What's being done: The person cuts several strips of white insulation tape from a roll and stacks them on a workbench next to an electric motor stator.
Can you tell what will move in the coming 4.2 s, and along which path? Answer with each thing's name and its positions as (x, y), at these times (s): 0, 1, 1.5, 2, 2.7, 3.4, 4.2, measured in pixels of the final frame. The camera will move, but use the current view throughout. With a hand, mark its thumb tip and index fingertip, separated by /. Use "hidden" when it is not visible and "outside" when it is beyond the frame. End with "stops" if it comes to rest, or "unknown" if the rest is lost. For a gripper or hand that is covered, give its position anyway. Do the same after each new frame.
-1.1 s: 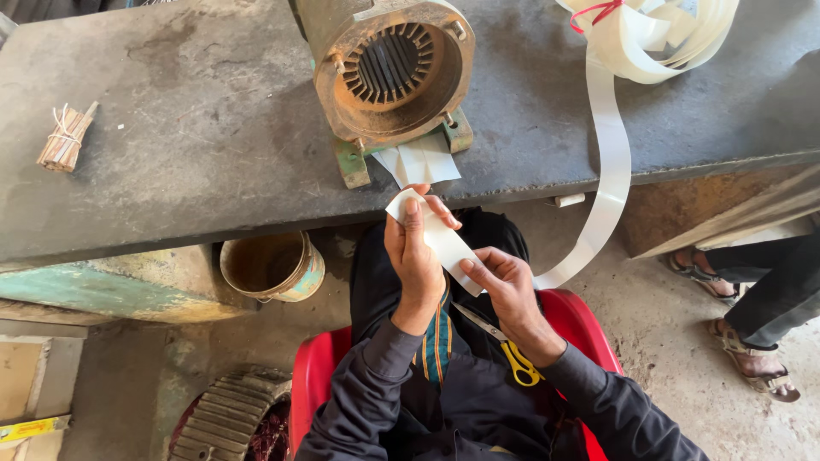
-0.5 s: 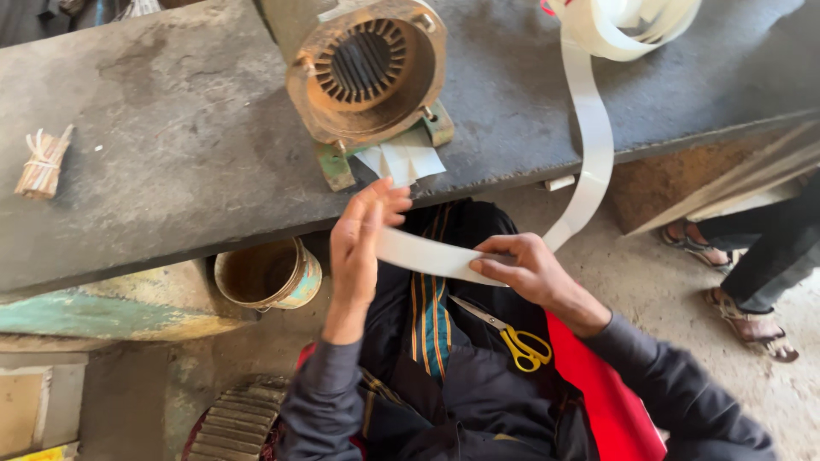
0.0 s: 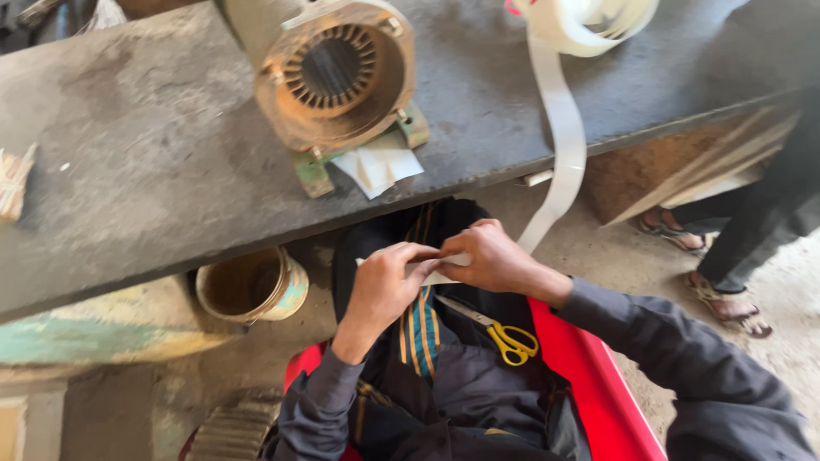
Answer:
yellow-handled scissors: (497, 332) (494, 323) (499, 332) (472, 358) (451, 412) (448, 336) (484, 328)
long white insulation tape strip: (536, 230) (560, 262) (558, 263) (534, 262) (514, 261) (520, 259) (533, 252)
left hand: (436, 263)/(433, 252) (402, 228)/(396, 223) (404, 227)/(398, 221) (392, 238)/(390, 232) (387, 234)/(383, 230) (390, 243)/(388, 239) (415, 206)/(413, 200)
right hand: (440, 270)/(446, 262) (515, 359)/(498, 323) (517, 358)/(506, 329) (498, 379)/(473, 357) (487, 435)/(455, 402) (470, 346)/(447, 331) (484, 365)/(467, 331)

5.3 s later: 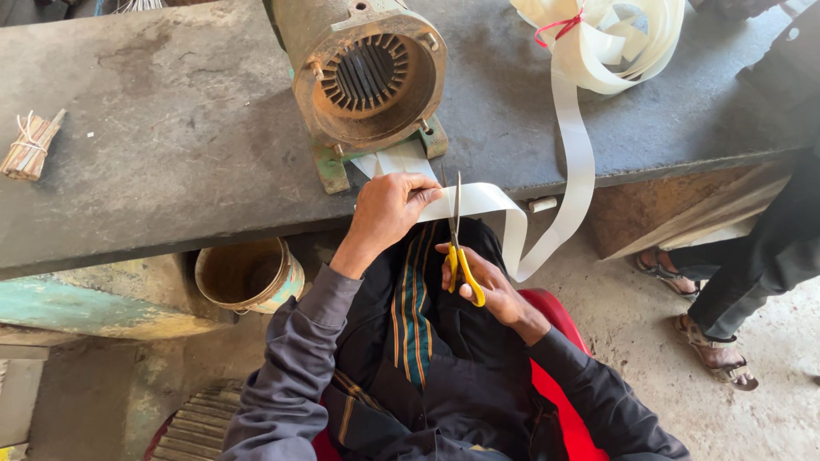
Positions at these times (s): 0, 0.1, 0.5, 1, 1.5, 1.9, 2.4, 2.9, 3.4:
long white insulation tape strip: (538, 254) (540, 253) (540, 247) (541, 245) (541, 252) (542, 255) (542, 253) (542, 253) (575, 193)
left hand: (441, 191)/(437, 188) (443, 191)/(439, 188) (447, 189)/(442, 185) (446, 190)/(442, 187) (444, 188)/(440, 185) (444, 190)/(440, 185) (444, 190)/(440, 186) (444, 192)/(439, 188) (425, 195)/(420, 192)
right hand: (460, 293)/(437, 247) (461, 292)/(438, 246) (462, 290)/(438, 246) (462, 293)/(440, 248) (457, 296)/(439, 250) (457, 296)/(440, 252) (453, 297)/(440, 254) (453, 296)/(440, 254) (460, 307)/(459, 256)

